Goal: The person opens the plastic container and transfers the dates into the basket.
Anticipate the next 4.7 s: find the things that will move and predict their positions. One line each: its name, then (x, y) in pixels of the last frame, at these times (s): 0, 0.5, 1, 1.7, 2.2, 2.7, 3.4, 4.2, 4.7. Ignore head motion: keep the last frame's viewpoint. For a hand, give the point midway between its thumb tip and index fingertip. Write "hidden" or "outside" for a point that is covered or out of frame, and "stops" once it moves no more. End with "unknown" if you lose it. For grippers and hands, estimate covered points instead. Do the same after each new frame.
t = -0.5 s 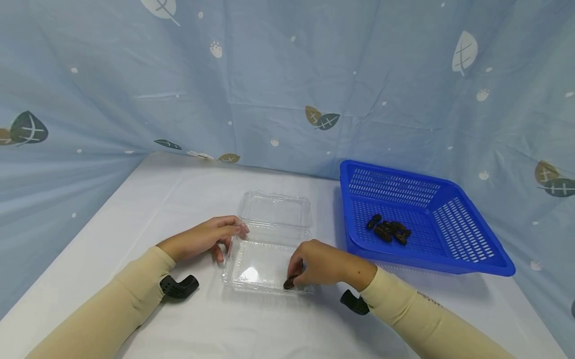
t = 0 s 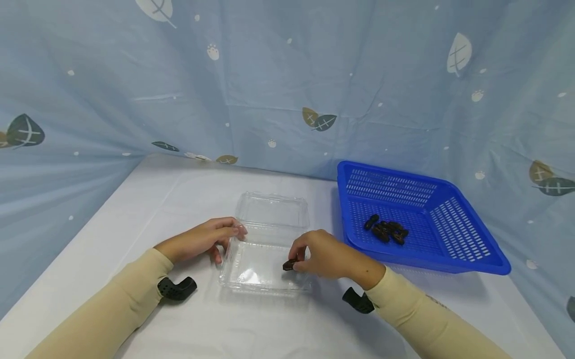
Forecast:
dark brown date: (289, 265) (308, 229) (350, 204) (374, 209) (368, 222) (368, 228) (365, 234) stops
right hand: (290, 270) (310, 235) (352, 209) (375, 212) (370, 224) (369, 230) (372, 220) (321, 240) (292, 259)

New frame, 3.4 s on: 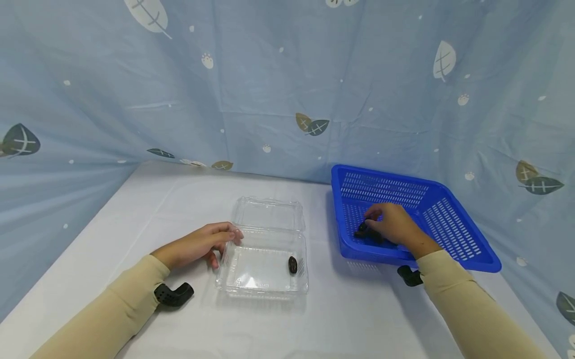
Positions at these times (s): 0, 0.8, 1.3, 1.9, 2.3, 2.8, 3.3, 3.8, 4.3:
right hand: (366, 222) (316, 242) (288, 262) (286, 263) (287, 267) (288, 268) (291, 274) stops

